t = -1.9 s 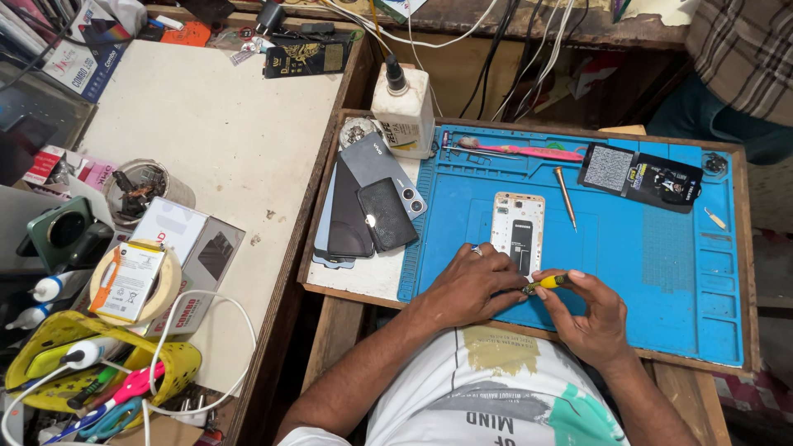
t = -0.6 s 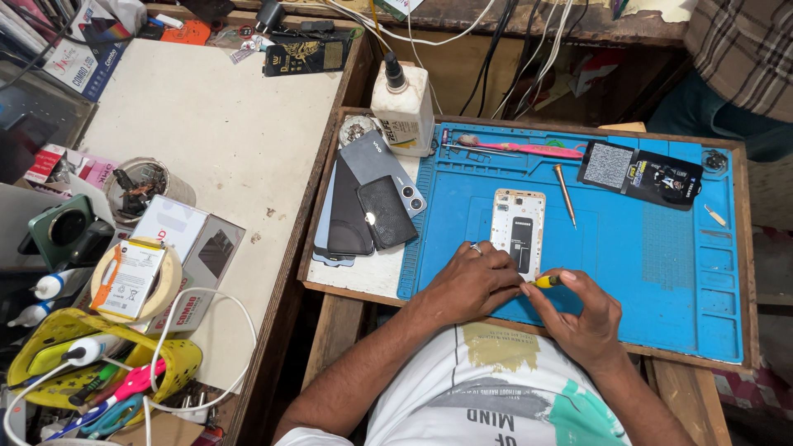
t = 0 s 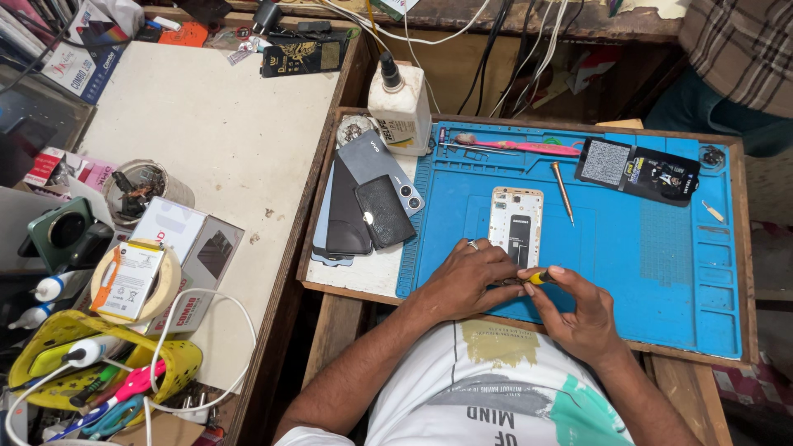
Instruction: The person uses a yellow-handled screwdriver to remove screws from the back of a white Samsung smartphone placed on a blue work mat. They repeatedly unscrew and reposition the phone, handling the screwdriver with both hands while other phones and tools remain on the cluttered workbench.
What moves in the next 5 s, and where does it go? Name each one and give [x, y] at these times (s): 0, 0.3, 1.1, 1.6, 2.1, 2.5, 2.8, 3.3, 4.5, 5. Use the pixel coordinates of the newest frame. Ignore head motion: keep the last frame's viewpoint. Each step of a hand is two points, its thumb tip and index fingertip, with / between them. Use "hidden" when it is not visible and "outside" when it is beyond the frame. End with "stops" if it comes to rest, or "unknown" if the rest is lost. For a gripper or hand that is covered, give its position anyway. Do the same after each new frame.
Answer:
yellow and black screwdriver: [539, 278] [544, 273] [532, 281] [543, 278] [555, 271] [544, 273] [548, 276] [539, 277] [522, 277] [522, 275]
left hand: [520, 297]/[518, 280] [521, 293]/[519, 279] [522, 299]/[517, 279] [507, 299]/[513, 271] [489, 297]/[488, 267] [489, 299]/[488, 268] [490, 299]/[489, 267] [489, 299]/[488, 268] [512, 292]/[509, 272] [510, 292]/[515, 257]
right hand: [529, 292]/[552, 265] [528, 287]/[562, 262] [527, 294]/[545, 268] [532, 288]/[567, 268] [540, 284]/[584, 258] [531, 286]/[570, 259] [535, 288]/[576, 261] [530, 288]/[565, 264] [510, 290]/[533, 264] [508, 288]/[539, 265]

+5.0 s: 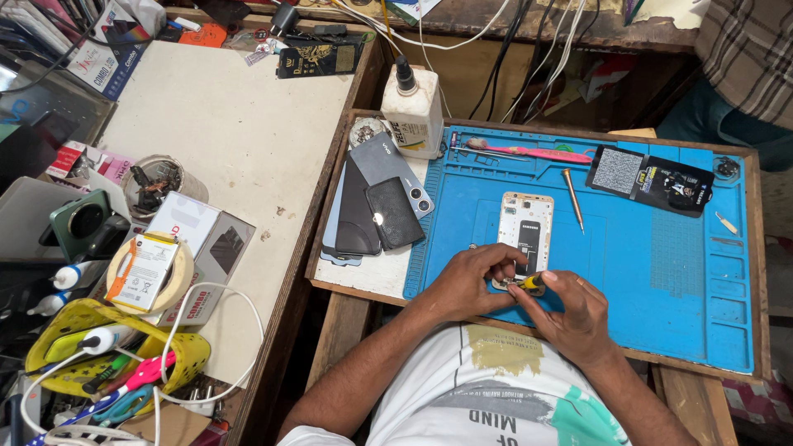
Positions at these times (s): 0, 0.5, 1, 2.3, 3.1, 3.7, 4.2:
left hand: [517, 299]/[523, 264] [513, 298]/[524, 262] [502, 298]/[503, 260] stops

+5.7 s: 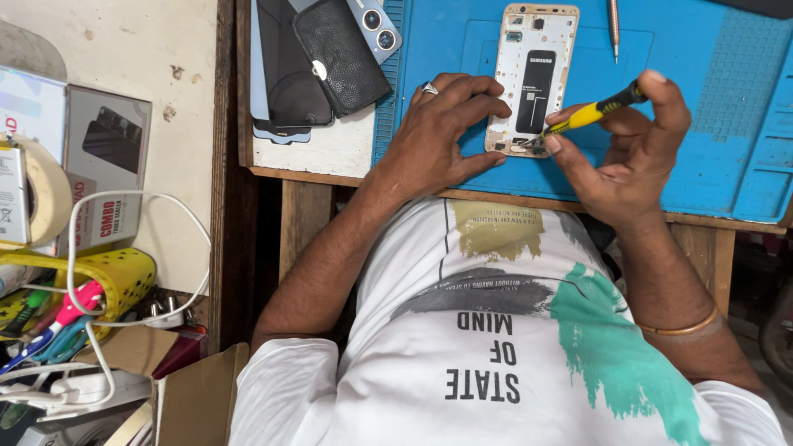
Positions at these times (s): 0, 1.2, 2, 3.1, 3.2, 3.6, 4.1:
yellow and black screwdriver: [585, 115] [573, 127] [575, 131] [563, 116] stops
right hand: [552, 138]/[638, 75] [549, 146]/[614, 86] [552, 150]/[601, 102] [534, 139]/[596, 75] [535, 142]/[592, 75] [534, 145]/[589, 74] [536, 144]/[582, 78]

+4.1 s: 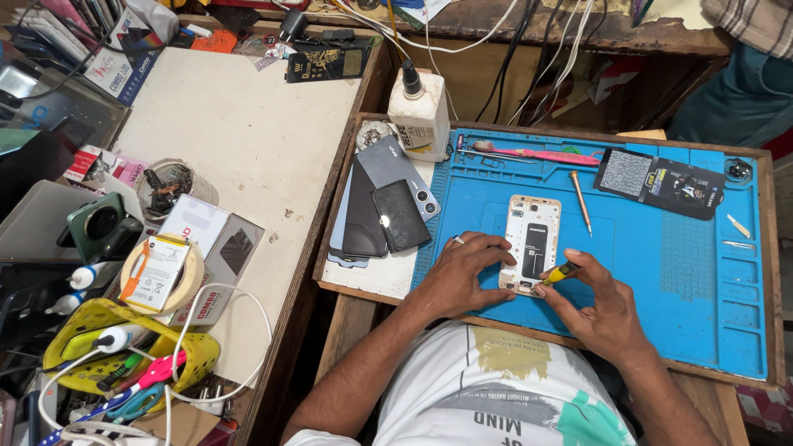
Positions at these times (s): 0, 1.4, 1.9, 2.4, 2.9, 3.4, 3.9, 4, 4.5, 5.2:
yellow and black screwdriver: [556, 275] [550, 281] [547, 284] [549, 283] [549, 280] [546, 279] [546, 282] stops
right hand: [543, 295]/[570, 249] [537, 297]/[560, 259] [536, 299]/[563, 272] [537, 297]/[564, 268] [535, 297]/[564, 266] [539, 299]/[557, 262] [534, 299]/[559, 265] [536, 299]/[559, 265] [538, 301]/[554, 268] [533, 301]/[553, 269]

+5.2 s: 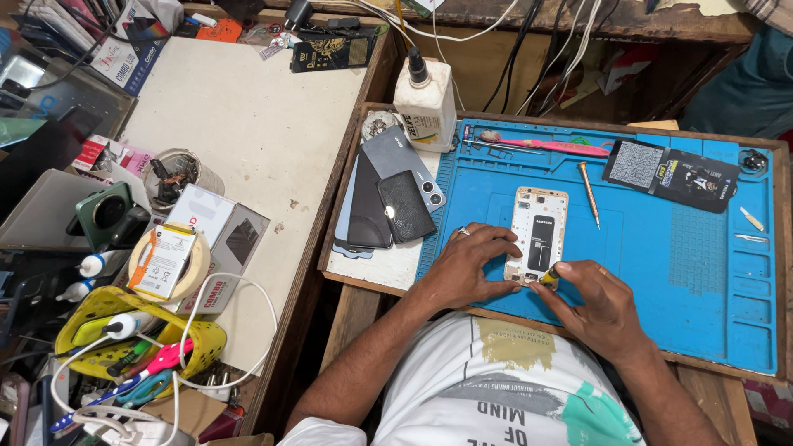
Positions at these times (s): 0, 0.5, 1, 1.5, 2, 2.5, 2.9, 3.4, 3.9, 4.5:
yellow and black screwdriver: [549, 276] [555, 273] [556, 271] [604, 251] [590, 255] [592, 253] [592, 251] [594, 253] [584, 264] [582, 268]
right hand: [539, 293]/[560, 260] [539, 294]/[571, 256] [555, 288]/[579, 245] [586, 275]/[634, 225] [576, 281]/[616, 228] [577, 278]/[619, 225] [577, 278]/[619, 226] [578, 280]/[622, 225] [571, 287]/[603, 237] [567, 289]/[600, 244]

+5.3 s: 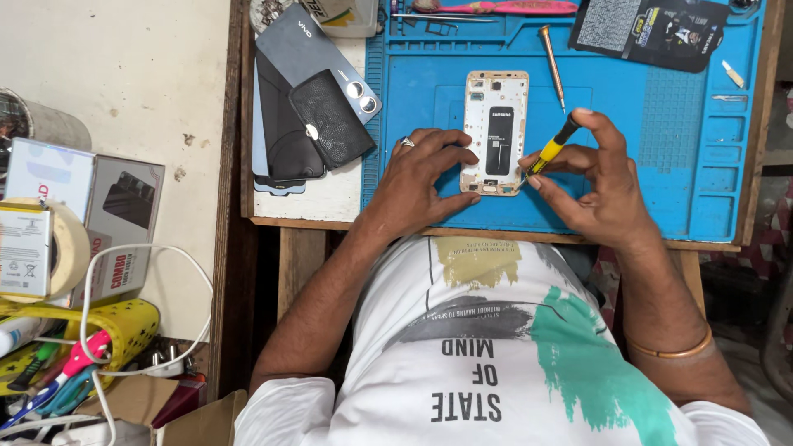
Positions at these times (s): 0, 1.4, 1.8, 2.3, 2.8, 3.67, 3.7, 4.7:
yellow and black screwdriver: [550, 150] [546, 165] [547, 163] [555, 107] [526, 79] [489, 118] [490, 117] [517, 103]
left hand: [473, 206]/[471, 165] [475, 207]/[471, 165] [477, 204]/[472, 139] [476, 208]/[471, 133] [467, 201]/[466, 115] stops
right hand: [534, 179]/[574, 112] [528, 191]/[567, 138] [528, 190]/[569, 137] [526, 138]/[597, 76] [519, 112]/[607, 38] [485, 138]/[512, 90] [485, 136]/[513, 86] [503, 124]/[554, 62]

